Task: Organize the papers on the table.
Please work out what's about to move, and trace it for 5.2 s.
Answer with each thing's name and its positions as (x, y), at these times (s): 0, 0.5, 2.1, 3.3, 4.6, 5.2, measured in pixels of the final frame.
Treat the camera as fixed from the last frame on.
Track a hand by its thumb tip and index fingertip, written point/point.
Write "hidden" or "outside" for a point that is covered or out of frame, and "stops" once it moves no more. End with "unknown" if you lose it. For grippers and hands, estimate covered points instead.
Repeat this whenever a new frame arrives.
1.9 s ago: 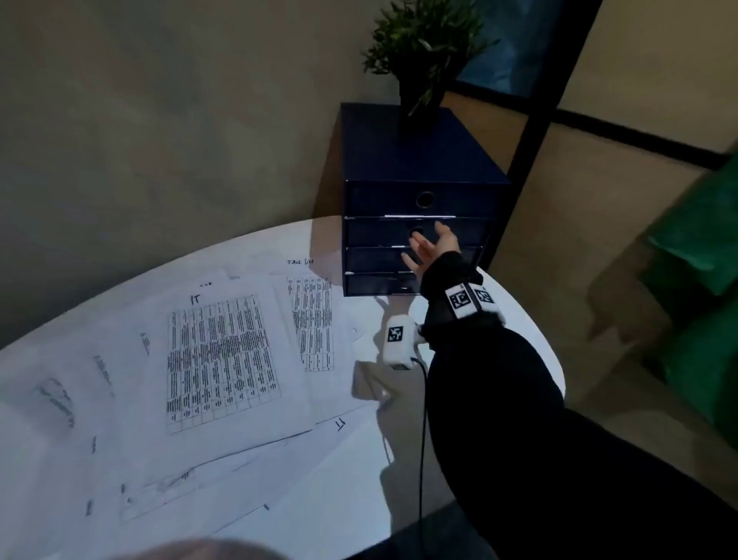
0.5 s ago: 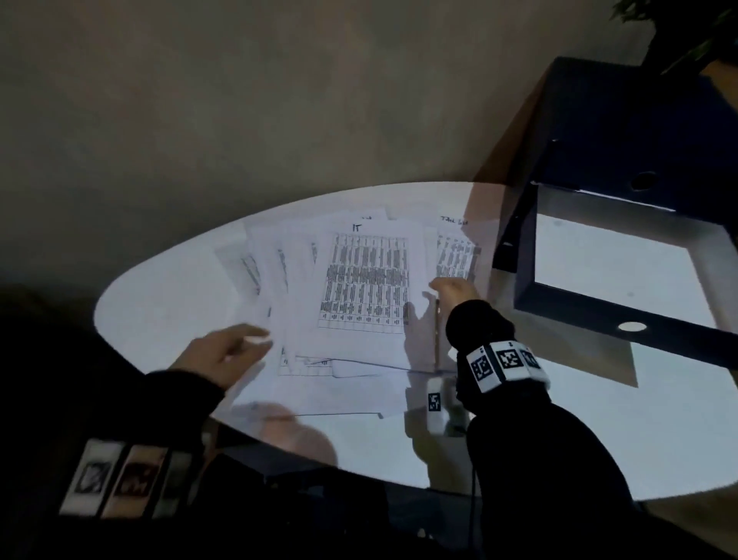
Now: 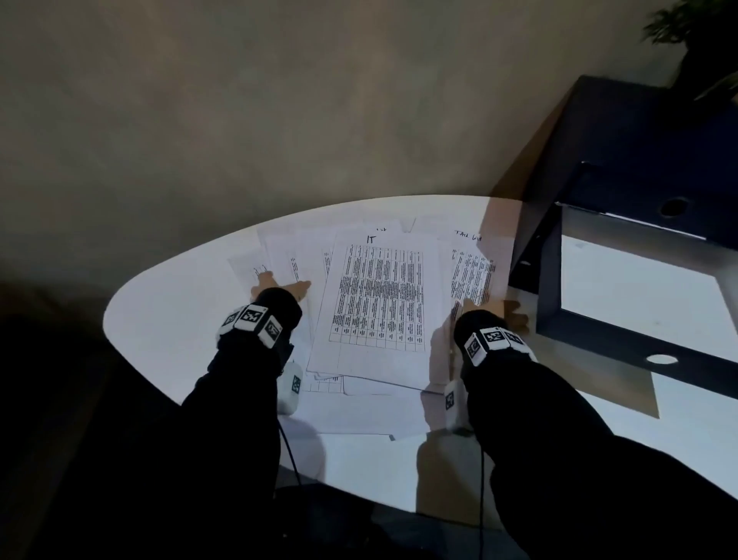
stack of printed papers: (375, 300) (366, 297) (320, 265) (290, 312) (309, 320) (309, 300)
left hand: (312, 285)/(274, 276) (324, 280)/(292, 285) (285, 262)/(256, 264) (254, 308)/(230, 293) (275, 308)/(235, 307) (271, 302)/(245, 285)

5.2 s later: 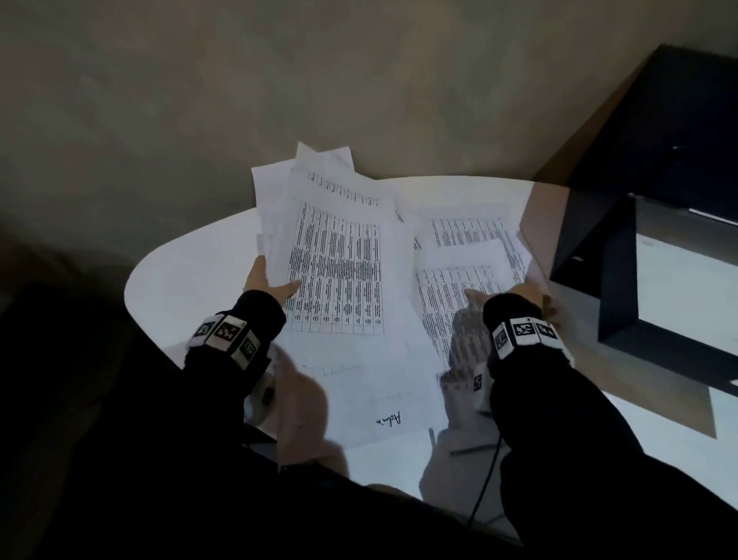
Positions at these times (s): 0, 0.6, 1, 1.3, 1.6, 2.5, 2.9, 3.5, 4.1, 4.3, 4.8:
stack of printed papers: (334, 283) (331, 293) (329, 295) (331, 296) (330, 323) (327, 311) (322, 309) (320, 325) (321, 256) (325, 211) (359, 174)
left hand: (298, 285)/(270, 265) (287, 306)/(266, 278) (288, 308)/(263, 283) (290, 307)/(265, 288) (277, 266)/(258, 282) (275, 307)/(252, 295) (271, 313)/(254, 299) (258, 262)/(245, 293) (277, 285)/(258, 270) (275, 230)/(255, 211) (303, 153)/(263, 145)
right hand: (475, 281)/(501, 304) (500, 286)/(507, 289) (492, 265)/(517, 250) (570, 142)/(599, 112) (507, 145)/(548, 131) (425, 261)/(458, 251) (434, 245)/(440, 242) (427, 214)/(441, 207) (381, 244)/(391, 245) (386, 209)/(404, 176) (435, 141)/(454, 119)

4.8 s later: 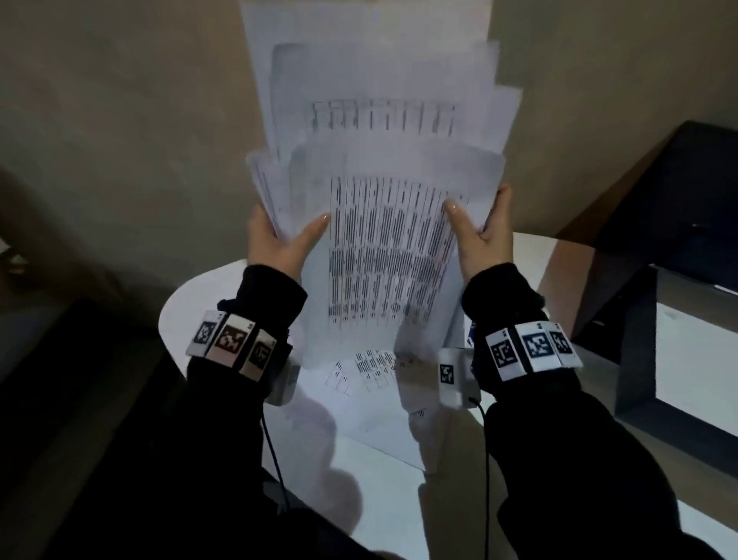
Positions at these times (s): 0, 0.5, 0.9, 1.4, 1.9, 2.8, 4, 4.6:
stack of printed papers: (381, 231) (260, 217) (223, 229) (242, 217) (306, 224) (404, 342) (455, 243) (444, 231)
left hand: (331, 212)/(298, 200) (204, 243)/(198, 244) (169, 250)/(154, 259) (191, 239)/(171, 249) (262, 238)/(250, 244) (353, 272)/(344, 300) (428, 216)/(376, 186) (412, 210)/(379, 191)
right hand: (453, 206)/(472, 187) (454, 276)/(468, 278) (358, 306)/(402, 295) (421, 351)/(458, 333) (460, 337)/(469, 342) (468, 337)/(498, 339) (525, 242)/(535, 215) (526, 214)/(532, 198)

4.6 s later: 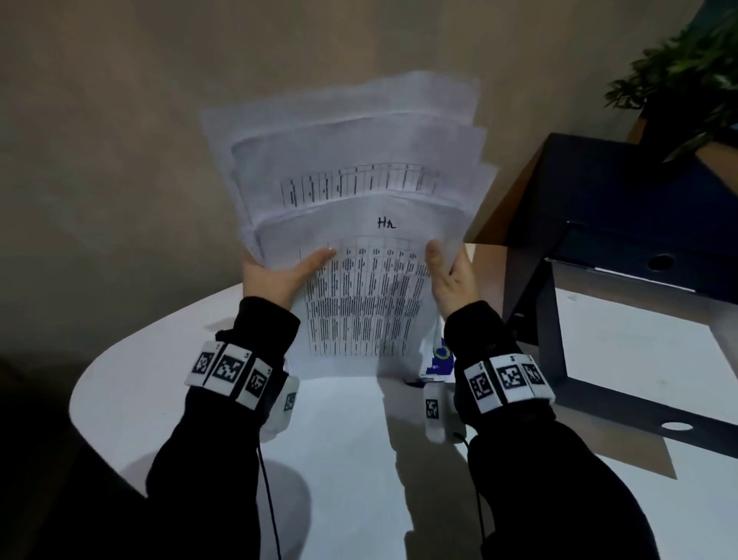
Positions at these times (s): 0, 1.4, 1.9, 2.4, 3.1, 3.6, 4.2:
stack of printed papers: (363, 260) (356, 277) (348, 293) (360, 249) (336, 318) (330, 328) (326, 289)
left hand: (328, 246)/(296, 230) (327, 281)/(311, 263) (320, 260)/(289, 264) (274, 287)/(253, 292) (257, 303)/(243, 288) (269, 329)/(250, 307) (256, 287)/(217, 282)
right hand: (428, 237)/(438, 217) (370, 149)/(367, 139) (322, 213)/(334, 178) (419, 194)/(452, 179) (448, 289)/(446, 295) (451, 291)/(436, 274) (428, 267)/(440, 247)

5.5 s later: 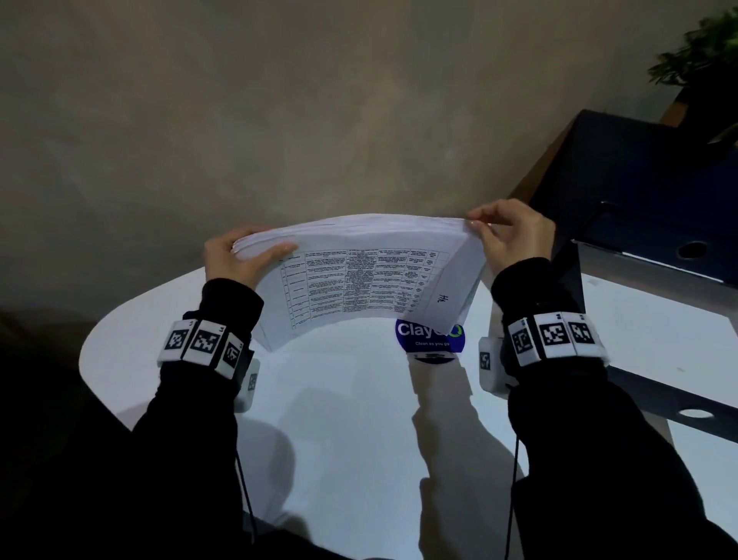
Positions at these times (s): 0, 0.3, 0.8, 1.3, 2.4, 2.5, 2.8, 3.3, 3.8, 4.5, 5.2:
stack of printed papers: (363, 274) (361, 275) (359, 271) (360, 266) (348, 261) (347, 262) (363, 247) (377, 204) (394, 234) (389, 232) (374, 214)
left hand: (297, 243)/(281, 237) (293, 238)/(264, 232) (299, 238)/(264, 233) (254, 213)/(259, 238) (299, 252)/(269, 246) (298, 261)/(269, 259) (327, 233)/(316, 231) (340, 215)/(284, 215) (360, 239)/(344, 239) (358, 261)/(328, 261) (293, 247)/(281, 255)
right hand: (471, 218)/(471, 220) (474, 224)/(471, 223) (515, 210)/(465, 223) (444, 260)/(483, 215) (416, 249)/(426, 233) (409, 250)/(436, 225) (385, 234)/(385, 185) (447, 198)/(449, 182) (434, 242)/(441, 225) (429, 251)/(478, 219) (462, 159)/(454, 150)

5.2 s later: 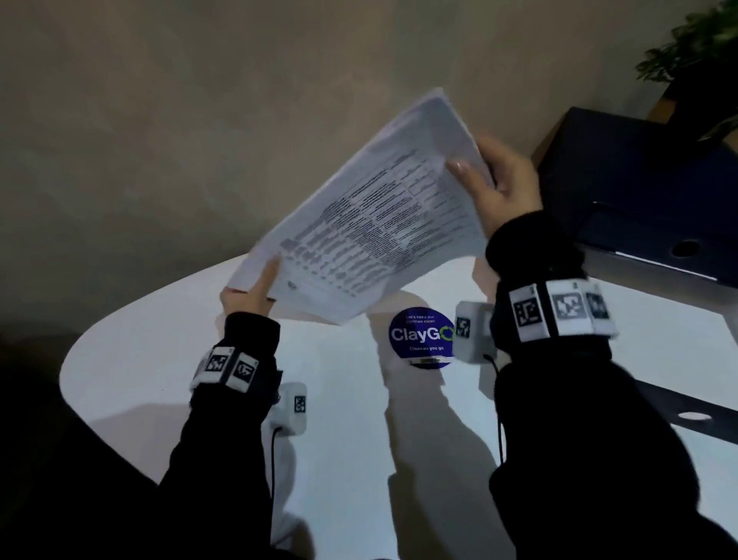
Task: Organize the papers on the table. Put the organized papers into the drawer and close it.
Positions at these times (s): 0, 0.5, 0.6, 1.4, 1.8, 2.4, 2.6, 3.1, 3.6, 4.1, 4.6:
dark blue drawer: (666, 341) (666, 341) (666, 341) (666, 341) (666, 341) (666, 341) (666, 341) (666, 341) (666, 341) (666, 341) (627, 331)
stack of printed papers: (363, 219) (362, 270) (366, 254) (386, 204) (479, 161) outside outside (733, 367) (681, 331) (690, 339) (693, 344)
left hand: (280, 255)/(269, 262) (292, 259)/(279, 263) (287, 244)/(261, 255) (312, 213)/(280, 225) (410, 144)/(354, 131) (672, 282)/(690, 179) (661, 328)/(648, 272) (645, 317)/(652, 323) (605, 322)/(593, 311) (605, 359)/(595, 339) (637, 359)/(622, 336)
right hand: (452, 162)/(444, 153) (442, 274)/(445, 258) (450, 262)/(452, 243) (454, 265)/(457, 255) (626, 238)/(628, 219) outside outside outside outside outside outside

